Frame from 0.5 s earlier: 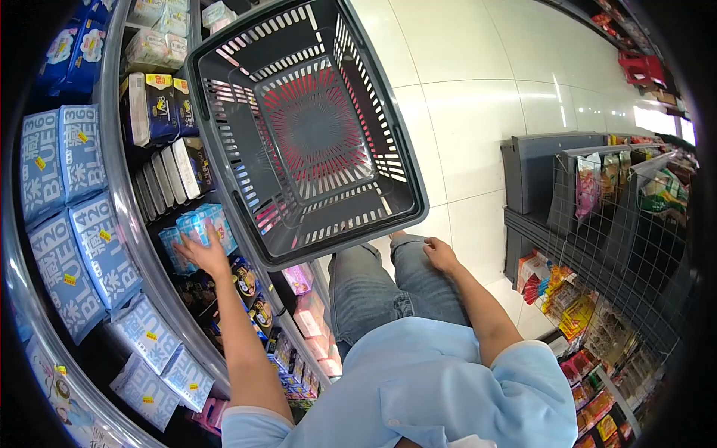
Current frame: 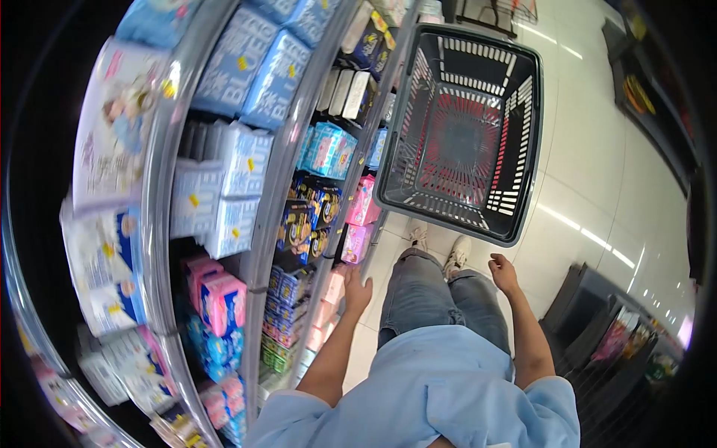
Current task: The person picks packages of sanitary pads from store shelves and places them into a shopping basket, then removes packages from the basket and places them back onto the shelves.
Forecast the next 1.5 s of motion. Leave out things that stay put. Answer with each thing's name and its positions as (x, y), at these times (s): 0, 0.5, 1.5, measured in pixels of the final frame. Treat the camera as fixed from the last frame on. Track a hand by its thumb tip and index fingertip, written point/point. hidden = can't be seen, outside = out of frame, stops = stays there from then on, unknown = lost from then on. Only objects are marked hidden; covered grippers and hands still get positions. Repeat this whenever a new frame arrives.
left hand: (370, 280)/(358, 265) (356, 315)/(350, 309) (343, 343)/(339, 338)
right hand: (491, 262)/(493, 255) (474, 250)/(476, 220) (473, 265)/(478, 229)

